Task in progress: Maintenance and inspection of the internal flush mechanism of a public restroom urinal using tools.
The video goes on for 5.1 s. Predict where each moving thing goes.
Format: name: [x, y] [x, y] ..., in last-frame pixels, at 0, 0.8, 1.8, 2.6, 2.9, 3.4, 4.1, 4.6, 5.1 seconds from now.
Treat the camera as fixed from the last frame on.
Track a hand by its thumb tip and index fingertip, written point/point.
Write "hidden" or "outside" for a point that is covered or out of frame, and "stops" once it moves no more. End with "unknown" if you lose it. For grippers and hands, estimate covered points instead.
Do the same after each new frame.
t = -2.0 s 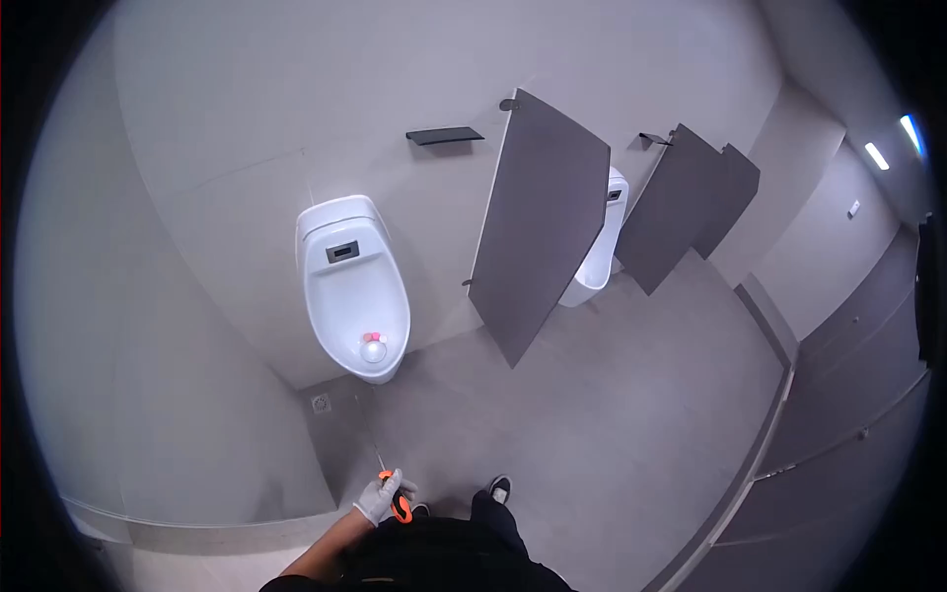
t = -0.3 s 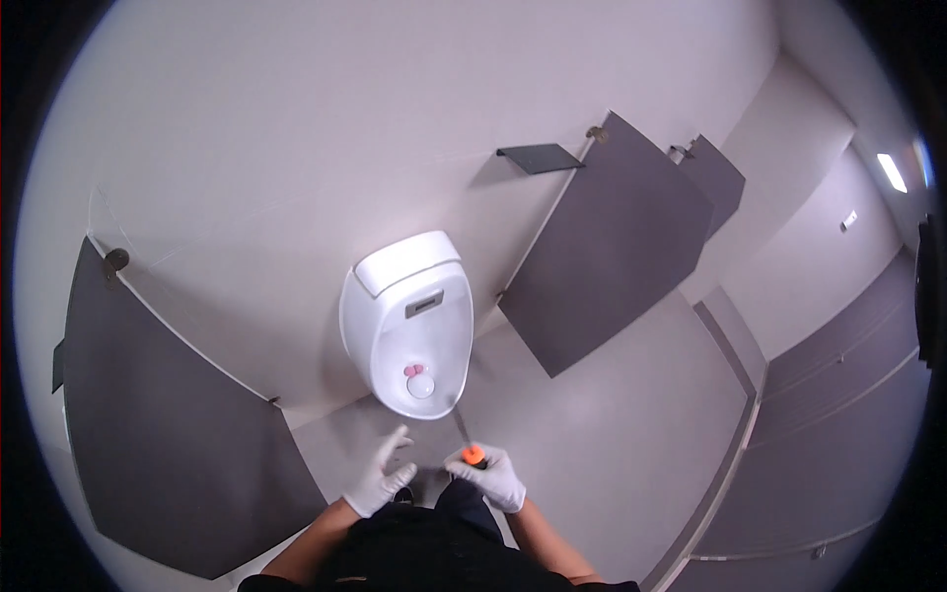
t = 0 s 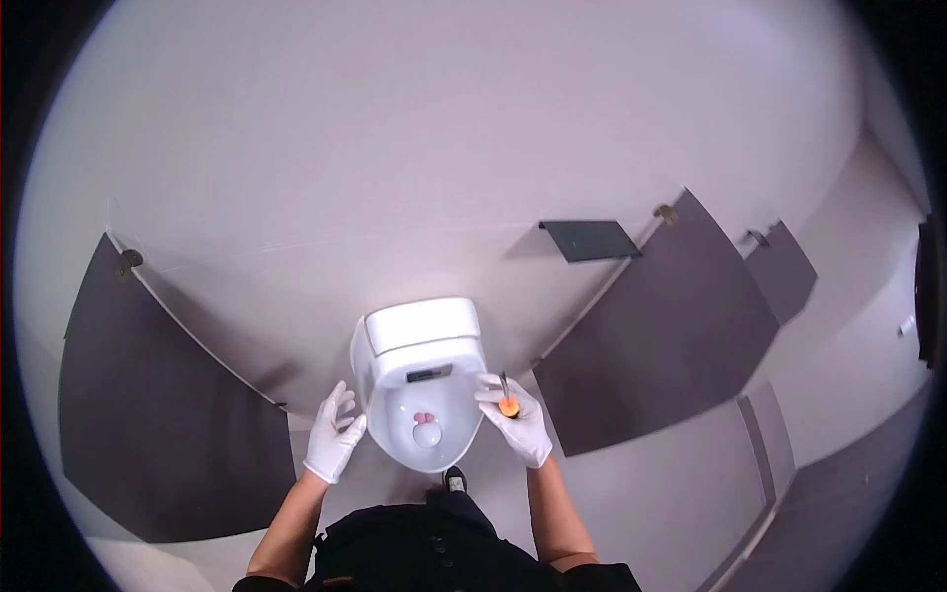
orange and black screwdriver: [507, 398] [480, 331] [498, 303] [355, 478] [356, 478] [357, 474] [483, 342] [472, 318] [433, 311]
white ceramic urinal lid: [422, 323] [424, 318] [411, 320] [344, 383] [339, 382] [345, 386] [313, 413] [302, 422] [294, 425]
left hand: [361, 429]/[339, 392] [385, 366]/[359, 335] [385, 356]/[369, 338] [327, 393]/[357, 395] [326, 397]/[355, 396] [332, 404]/[360, 396] [301, 425]/[323, 409] [292, 433]/[310, 419] [288, 439]/[306, 423]
right hand: [481, 417]/[477, 405] [470, 357]/[467, 351] [455, 338]/[454, 326] [385, 459]/[352, 453] [382, 462]/[352, 453] [383, 464]/[354, 452] [511, 363]/[509, 343] [509, 328]/[500, 316] [467, 312]/[457, 292]

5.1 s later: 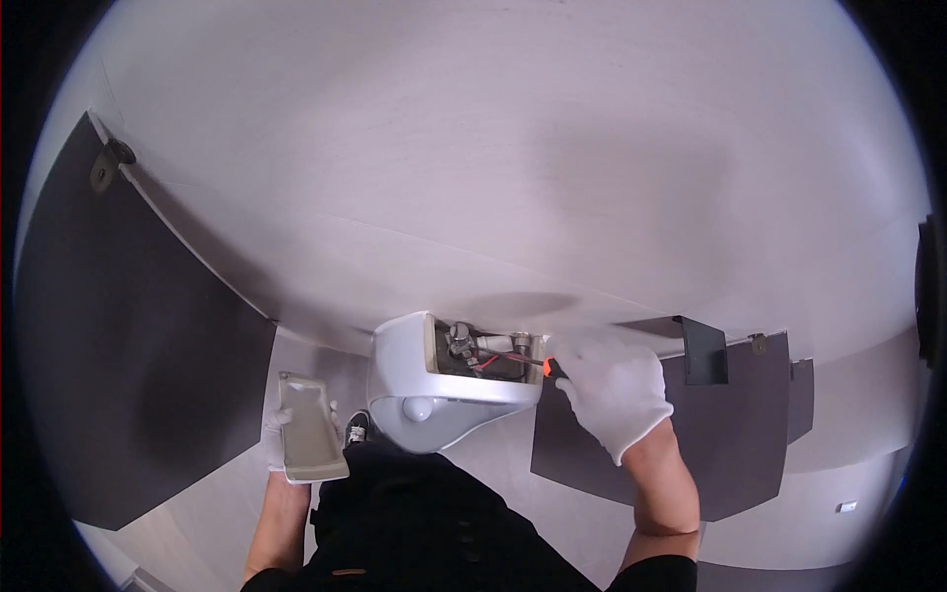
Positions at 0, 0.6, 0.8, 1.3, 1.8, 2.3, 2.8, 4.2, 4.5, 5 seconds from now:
orange and black screwdriver: [534, 363] [507, 348] [505, 344] [499, 338] [496, 338] [492, 338] [491, 336] [482, 336] [471, 335] [469, 336]
white ceramic urinal lid: [309, 429] [292, 437] stops
left hand: [290, 422]/[315, 402] [273, 432]/[291, 411] [271, 432]/[292, 412] [273, 431]/[291, 412] stops
right hand: [572, 383]/[572, 356] [550, 347]/[548, 343] [551, 346]/[551, 344] [546, 339]/[544, 338] [543, 340]/[542, 338] [540, 342]/[538, 338] [544, 342]/[546, 339] [537, 344]/[535, 340] [529, 340]/[528, 338] [524, 346]/[528, 345]

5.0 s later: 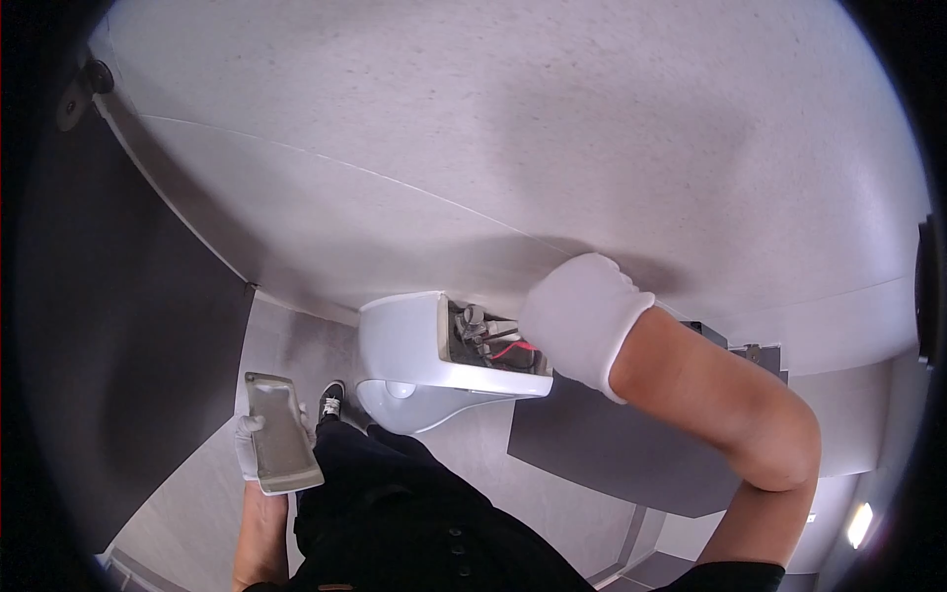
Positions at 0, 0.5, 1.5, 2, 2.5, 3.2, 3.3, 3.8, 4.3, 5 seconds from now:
right hand: [574, 349]/[575, 347] [592, 356]/[576, 351] [578, 335]/[579, 339] [582, 336]/[581, 337] [571, 329]/[567, 329] [561, 336]/[569, 335] [555, 338]/[567, 336] [595, 351]/[584, 347] [578, 351]/[584, 346] [580, 350]/[585, 348]

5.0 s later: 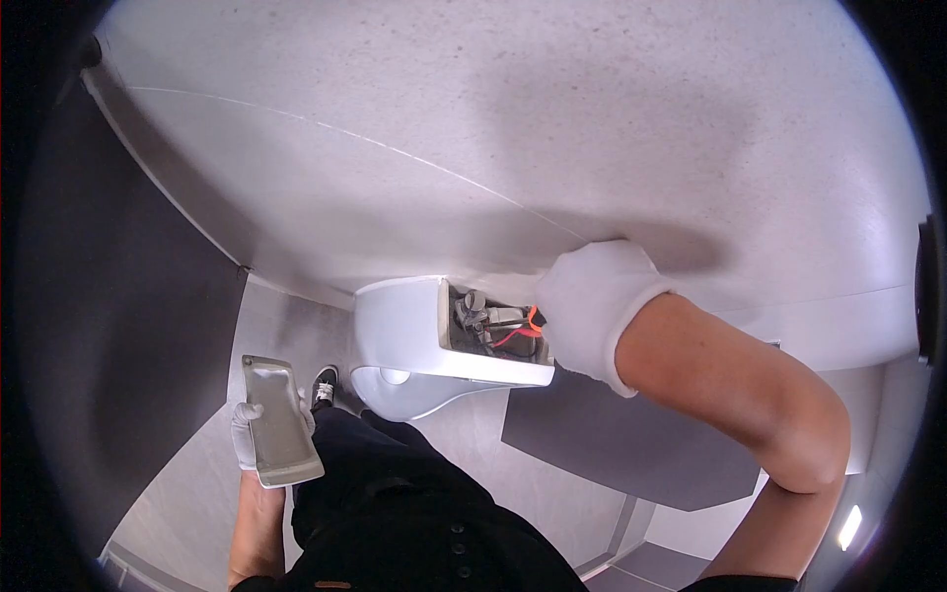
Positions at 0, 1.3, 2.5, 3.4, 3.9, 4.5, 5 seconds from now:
orange and black screwdriver: [527, 321] [548, 363] [561, 443] [582, 369] [575, 373] [571, 432] [478, 524]
white ceramic urinal lid: [280, 422] [275, 431] [479, 472] [515, 353] stops
left hand: [262, 416]/[277, 388] [253, 419]/[273, 385] [336, 422]/[348, 364] [417, 329]/[383, 318] [404, 329]/[368, 319] [370, 367]/[361, 323] [300, 388]/[297, 360]
right hand: [591, 338]/[595, 336] [580, 402]/[573, 384] [489, 490]/[500, 459] [536, 386]/[544, 369] [534, 388]/[535, 373] [529, 436]/[535, 419] [451, 530]/[451, 524]

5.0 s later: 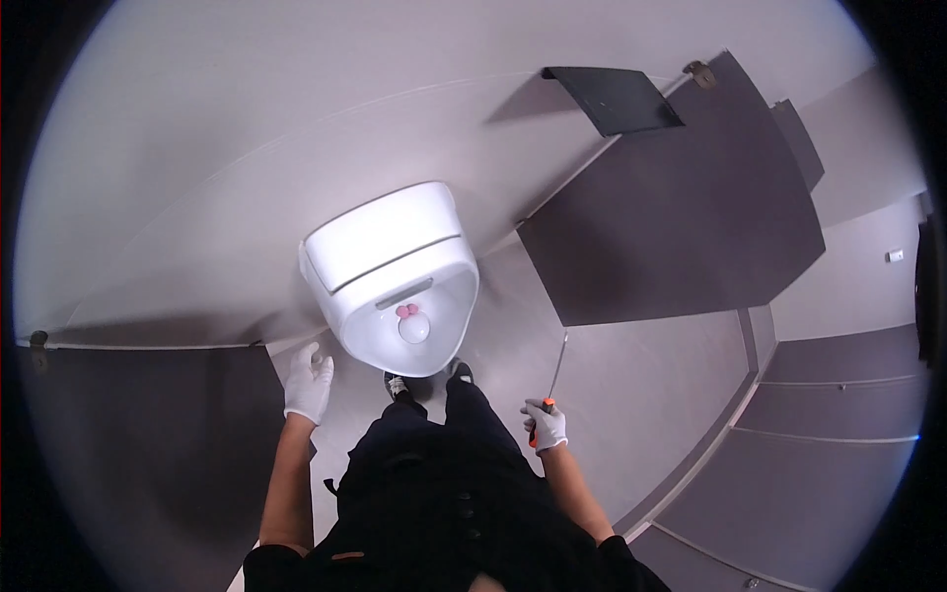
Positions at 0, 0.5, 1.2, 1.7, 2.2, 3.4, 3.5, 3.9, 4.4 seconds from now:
orange and black screwdriver: [550, 394] [579, 429] [574, 426] [579, 447] [581, 445] [566, 435] [564, 432] [501, 416] [440, 338]
left hand: [323, 368]/[312, 352] [395, 438]/[378, 426] [472, 507]/[452, 495] [480, 451]/[481, 425] [421, 330]/[458, 316] [418, 505]/[419, 506] [412, 500]/[414, 498] [414, 518]/[412, 518] [428, 539]/[433, 538]
right hand: [529, 412]/[529, 407] [566, 451]/[566, 450] [569, 452]/[568, 449] [581, 470]/[584, 466] [580, 469]/[582, 463] [572, 460]/[571, 449] [568, 455]/[568, 444] [510, 444]/[492, 431] [429, 394]/[401, 371]

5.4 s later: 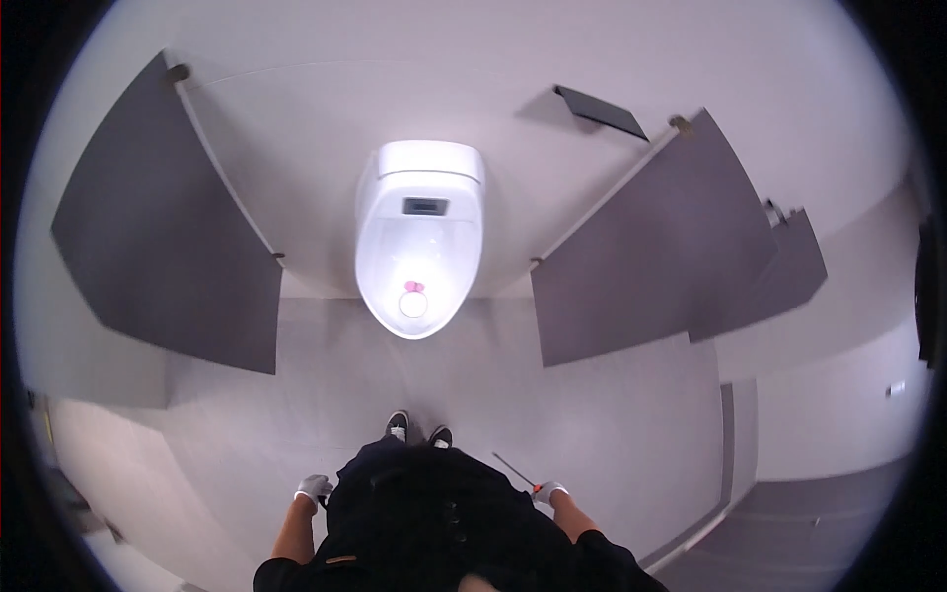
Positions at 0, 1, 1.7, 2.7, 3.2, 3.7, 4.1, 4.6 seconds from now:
orange and black screwdriver: [530, 482] [566, 525] [609, 507] [677, 421] [686, 359] [680, 375] [675, 367] [679, 340]
left hand: [327, 492]/[329, 492] [412, 453]/[414, 453] [511, 425]/[510, 427] [570, 460]/[563, 460] [629, 434]/[621, 435] [578, 425]/[572, 426] [574, 383]/[570, 383] [595, 405]/[590, 409]
right hand: [526, 507]/[532, 503] [551, 540]/[550, 539] [594, 518]/[592, 517] [677, 436]/[677, 438] [687, 378]/[685, 376] [679, 391]/[679, 392] [679, 381]/[678, 382] [684, 355]/[685, 355]

